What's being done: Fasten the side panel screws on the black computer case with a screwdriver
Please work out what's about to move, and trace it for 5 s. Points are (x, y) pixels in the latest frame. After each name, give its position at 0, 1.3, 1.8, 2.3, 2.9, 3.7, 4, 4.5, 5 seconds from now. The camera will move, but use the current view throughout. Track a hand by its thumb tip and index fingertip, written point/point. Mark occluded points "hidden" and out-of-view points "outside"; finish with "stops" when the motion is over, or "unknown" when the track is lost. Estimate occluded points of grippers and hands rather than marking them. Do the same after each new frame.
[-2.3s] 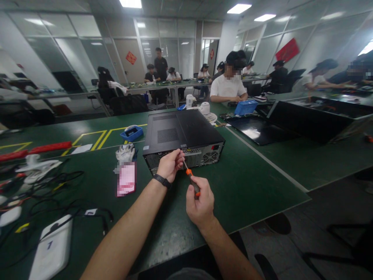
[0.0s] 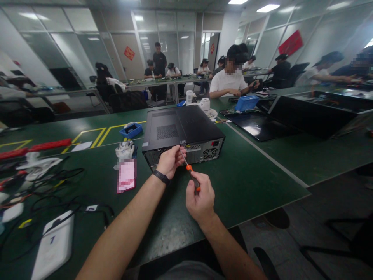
orange and black screwdriver: (190, 170) (190, 170) (192, 174) (198, 201) (195, 200) (192, 205) (192, 207) stops
left hand: (179, 146)/(183, 148) (180, 146)/(183, 148) (181, 149)/(184, 151) (179, 187)/(180, 191) (165, 200)/(164, 194) (175, 204)/(177, 206) (176, 204)/(175, 204) (149, 162)/(136, 153) (151, 145)/(153, 148)
right hand: (191, 183)/(190, 172) (190, 185)/(189, 173) (193, 188)/(192, 177) (205, 209)/(197, 200) (202, 208)/(197, 200) (199, 211)/(193, 205) (199, 215)/(195, 205) (213, 171)/(218, 159) (218, 129)/(219, 133)

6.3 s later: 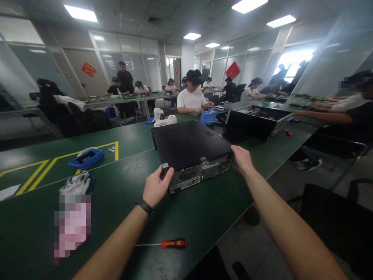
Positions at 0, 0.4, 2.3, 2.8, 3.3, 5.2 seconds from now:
black computer case: (192, 152) (198, 148) (197, 144) (197, 145) (196, 145) (148, 166)
left hand: (172, 168)/(172, 166) (184, 162)/(182, 163) (197, 162)/(192, 151) (197, 162)/(194, 152) (198, 161)/(193, 152) (126, 199)/(127, 184)

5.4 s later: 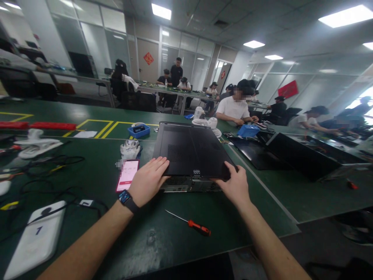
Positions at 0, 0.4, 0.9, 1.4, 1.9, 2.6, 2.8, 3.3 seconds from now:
left hand: (168, 175)/(170, 162) (161, 176)/(163, 163) (164, 181)/(160, 164) (164, 179)/(160, 164) (165, 173)/(161, 161) (167, 170)/(162, 159) stops

